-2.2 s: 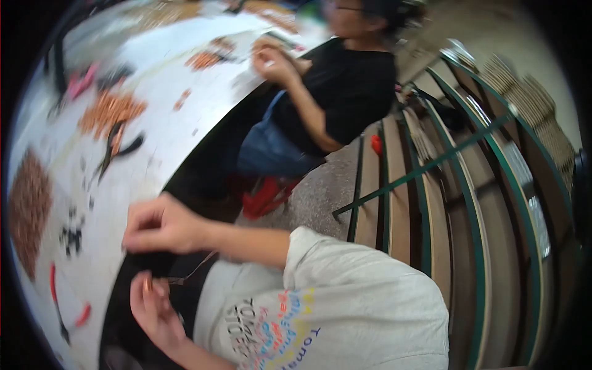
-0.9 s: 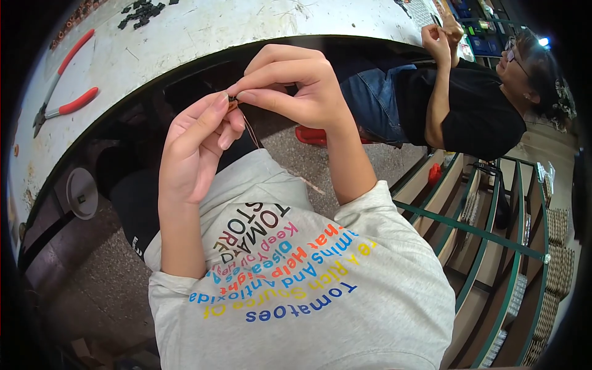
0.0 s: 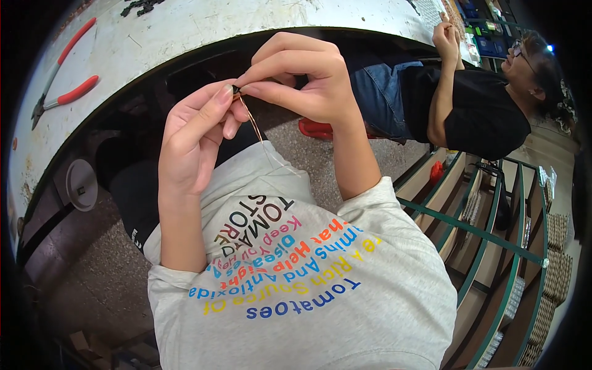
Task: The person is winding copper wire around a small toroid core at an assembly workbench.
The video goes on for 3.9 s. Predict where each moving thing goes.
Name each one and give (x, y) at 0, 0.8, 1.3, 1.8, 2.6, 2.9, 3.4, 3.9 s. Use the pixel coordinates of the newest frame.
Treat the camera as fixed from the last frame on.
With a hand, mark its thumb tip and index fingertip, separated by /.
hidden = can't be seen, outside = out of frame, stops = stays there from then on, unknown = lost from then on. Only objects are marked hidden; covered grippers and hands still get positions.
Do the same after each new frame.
small copper-wound toroid with black base and wire leads: (236, 92) (240, 93) (218, 81) (284, 33) (270, 81) (278, 93) (287, 67) (364, 20)
left hand: (222, 94)/(245, 83) (228, 95)/(248, 86) (207, 90)/(229, 73) (279, 41)/(284, 30) (255, 83)/(276, 72) (263, 94)/(286, 84) (283, 65)/(302, 62) (356, 19)/(371, 17)
right hand: (252, 90)/(245, 86) (253, 93)/(248, 90) (273, 121)/(265, 92) (344, 84)/(348, 75) (324, 110)/(327, 102) (327, 79)/(330, 72) (377, 84)/(371, 62) (513, 108)/(495, 49)

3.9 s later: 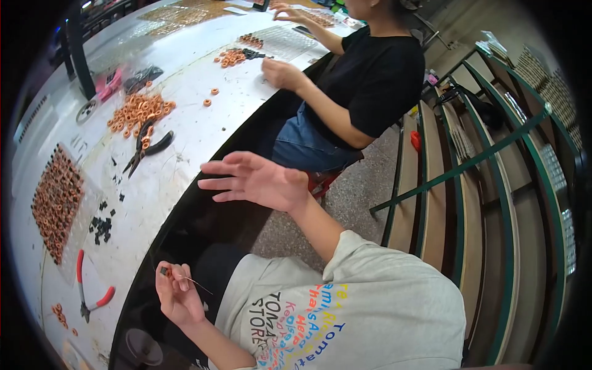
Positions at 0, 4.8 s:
small copper-wound toroid with black base and wire leads: (166, 272) (151, 267)
left hand: (164, 277)/(167, 263) (150, 271)/(153, 260)
right hand: (282, 179)/(224, 163) (467, 257)/(473, 272)

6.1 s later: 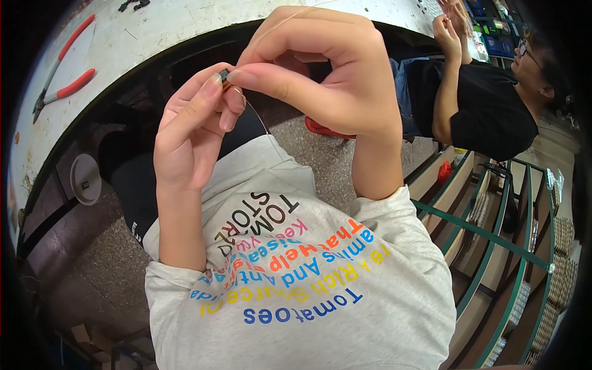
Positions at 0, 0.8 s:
small copper-wound toroid with black base and wire leads: (225, 78) (244, 85)
left hand: (208, 83)/(236, 66) (225, 92)/(258, 77)
right hand: (239, 73)/(240, 73) (232, 43)/(232, 53)

